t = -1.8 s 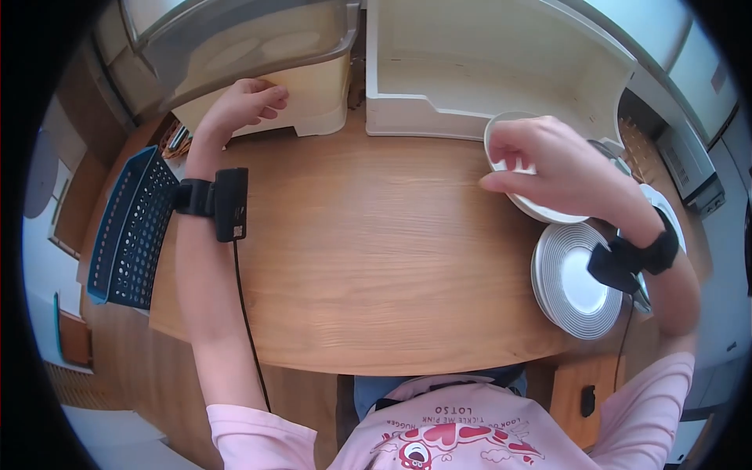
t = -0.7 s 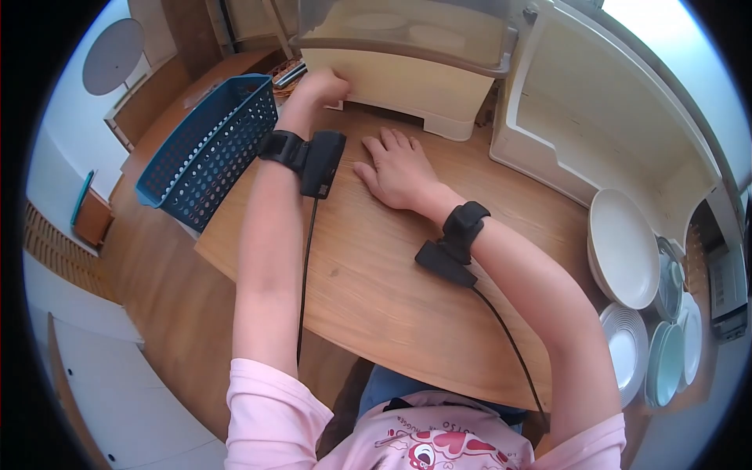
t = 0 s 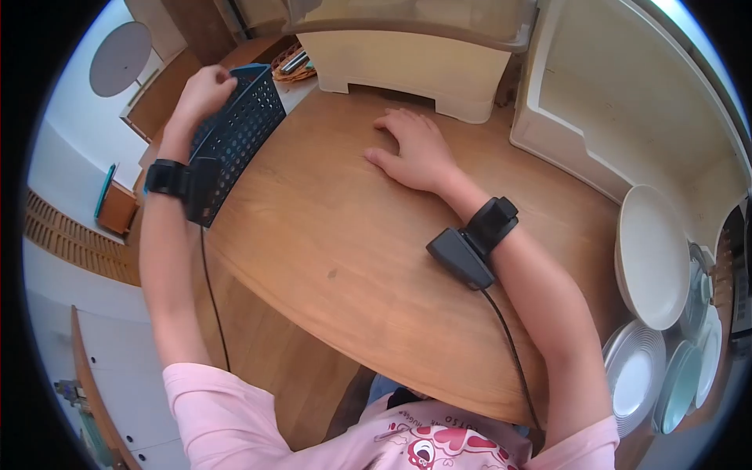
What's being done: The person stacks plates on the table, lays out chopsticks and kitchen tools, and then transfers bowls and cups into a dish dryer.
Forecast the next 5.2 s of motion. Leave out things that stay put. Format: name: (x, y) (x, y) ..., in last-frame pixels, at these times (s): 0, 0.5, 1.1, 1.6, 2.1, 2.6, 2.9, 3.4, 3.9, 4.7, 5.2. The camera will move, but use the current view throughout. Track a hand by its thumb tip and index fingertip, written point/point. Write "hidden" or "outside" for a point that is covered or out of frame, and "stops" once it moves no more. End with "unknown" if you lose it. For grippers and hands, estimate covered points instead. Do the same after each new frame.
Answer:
bundle of chopsticks: hidden hidden hidden hidden hidden (202, 112) (191, 77) (479, 233) (531, 237) (576, 283) (580, 271)
left hand: (233, 78)/(227, 79) (226, 149)/(230, 163) (238, 149)/(238, 164) (246, 148)/(247, 164) (251, 144)/(254, 155) (213, 121)/(214, 111) (216, 82)/(221, 67) (507, 250)/(494, 228) (541, 250)/(543, 230) (592, 286)/(577, 255) (588, 267)/(554, 226)
right hand: (369, 154)/(380, 124) (373, 157)/(381, 128) (331, 218)/(338, 192) (305, 346)/(274, 307) (304, 340)/(273, 307) (304, 339)/(273, 307) (302, 338)/(275, 310) (300, 329)/(274, 309) (284, 322)/(283, 321) (331, 354)/(329, 346) (294, 341)/(286, 327)

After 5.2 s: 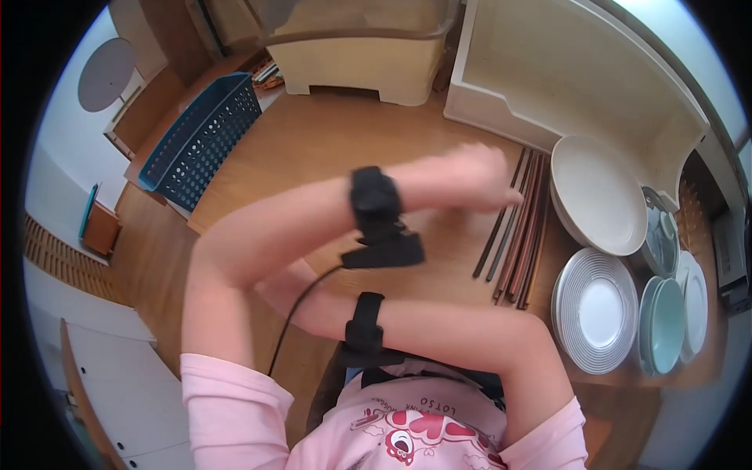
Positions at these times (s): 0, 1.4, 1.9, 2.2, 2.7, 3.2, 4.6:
oval wicker basket: (267, 78) (267, 78) (261, 69) (254, 60) (244, 41) (245, 38) (246, 86)
left hand: (518, 200)/(482, 174) (280, 85)/(269, 88) (275, 69)/(272, 75) (271, 57)/(265, 63) (260, 43)/(250, 46) (246, 36)/(249, 40) (173, 153)/(173, 153)
right hand: (258, 292)/(251, 281) (235, 246)/(240, 229) (234, 242)/(241, 228) (235, 242)/(243, 230) (235, 243)/(235, 227) (233, 243)/(227, 227) (231, 151)/(254, 151)

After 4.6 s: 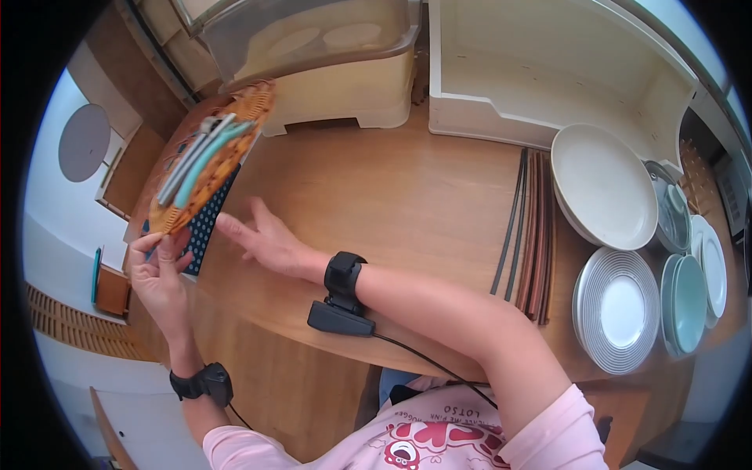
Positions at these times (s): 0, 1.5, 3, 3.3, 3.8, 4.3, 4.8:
oval wicker basket: (213, 159) (259, 189) (271, 182) (276, 181) (276, 183) (278, 183) (280, 161)
teal peeler: (209, 159) (256, 183) (494, 180) (508, 185) (525, 178) (547, 219) (519, 234)
steel garlic press: (192, 156) (248, 172) (514, 175) (526, 180) (519, 169) (488, 205) (488, 205)
left hand: (161, 236)/(162, 234) (246, 194)/(237, 178) (468, 209)/(466, 182) (483, 214)/(484, 182) (493, 201)/(490, 187) (529, 235)/(518, 211) (376, 168)/(359, 136)
right hand: (219, 223)/(243, 209) (247, 198)/(238, 199) (247, 206)/(255, 207) (244, 205)/(247, 206) (257, 214)/(262, 214) (269, 210)/(273, 210) (265, 210)/(250, 200)

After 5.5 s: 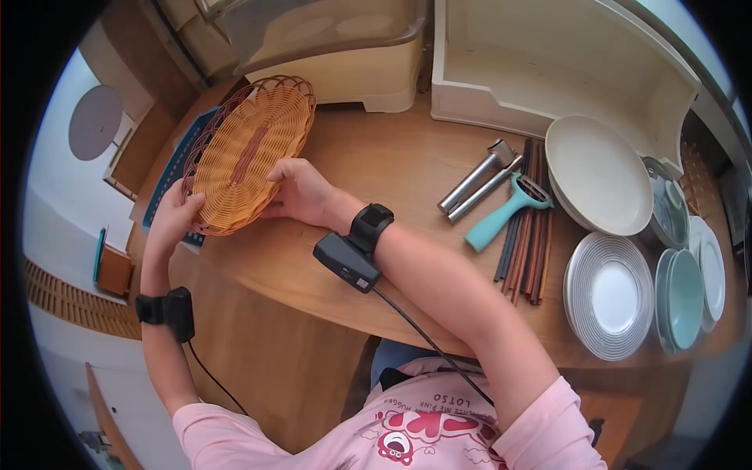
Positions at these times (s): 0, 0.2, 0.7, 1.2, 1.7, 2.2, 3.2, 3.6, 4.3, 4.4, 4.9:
oval wicker basket: (250, 154) (234, 153) (169, 165) (167, 173) stops
cream dish storage box: (335, 65) (335, 65) (335, 65) (335, 65) (335, 65) (335, 65) (332, 75) (323, 86) (314, 108) stops
translucent grey box lid: (323, 26) (323, 26) (323, 26) (323, 26) (323, 26) (323, 26) (322, 23) (307, 29) (296, 46) (294, 45) (277, 51)
left hand: (200, 193)/(195, 182) (172, 184)/(177, 170) (133, 204)/(139, 201) (123, 193)/(124, 194) (232, 81)/(221, 77) (247, 60)/(234, 59) (236, 68)/(243, 63) (223, 83)/(232, 78) (206, 107)/(214, 101) (210, 107)/(206, 107) (233, 115)/(206, 112)
right hand: (267, 172)/(248, 171) (253, 170)/(239, 184) (249, 178)/(246, 195) (248, 178)/(246, 197) (244, 198)/(248, 205) (266, 90)/(272, 90) (375, 33)/(411, 36) (371, 53)/(414, 52) (369, 67)/(415, 68) (368, 63)/(412, 40) (282, 56)/(260, 30)

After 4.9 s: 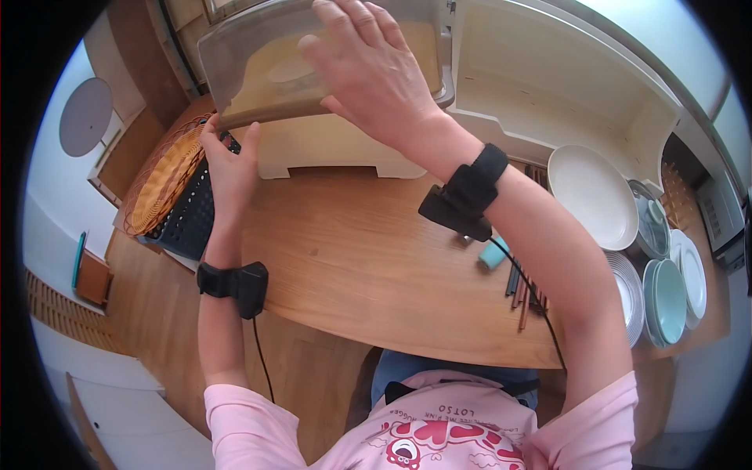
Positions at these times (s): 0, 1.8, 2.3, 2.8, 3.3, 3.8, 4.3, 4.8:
translucent grey box lid: (320, 61) hidden hidden (344, 18) stops
white mug with nested yellow cup: hidden (399, 118) (399, 118) (399, 118) (395, 115) (376, 96) (432, 45) (485, 147)

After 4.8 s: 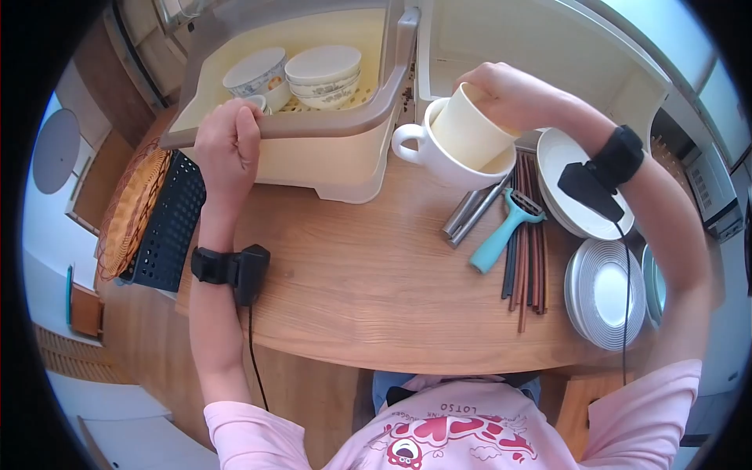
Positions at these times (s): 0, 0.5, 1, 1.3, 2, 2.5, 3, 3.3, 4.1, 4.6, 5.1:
white mug with nested yellow cup: (468, 139) (450, 145) (448, 146) (431, 142) (431, 142) (431, 142) (431, 142) (431, 142) (431, 142) hidden hidden
stack of small white bowls: (255, 105) (255, 105) (255, 105) (255, 105) (255, 105) (255, 105) (252, 103) (253, 103) (247, 59) (251, 91) (380, 224)
left hand: (243, 108)/(252, 116) (264, 96)/(269, 106) (269, 92)/(274, 108) (268, 94)/(274, 107) (270, 98)/(273, 103) (229, 90)/(239, 84) (236, 126)/(228, 122) (233, 124)/(232, 114) (225, 64)/(233, 50) (232, 78)/(250, 61) (352, 200)/(360, 187)
right hand: (475, 104)/(460, 100) (459, 122)/(451, 114) (460, 124)/(455, 116) (465, 106)/(456, 103) (308, 47)/(327, 41) (292, 91)/(322, 106) (298, 88)/(319, 106) (300, 90)/(313, 102) (309, 49)/(317, 75) (325, 35)/(325, 59) (320, 33)/(324, 51)

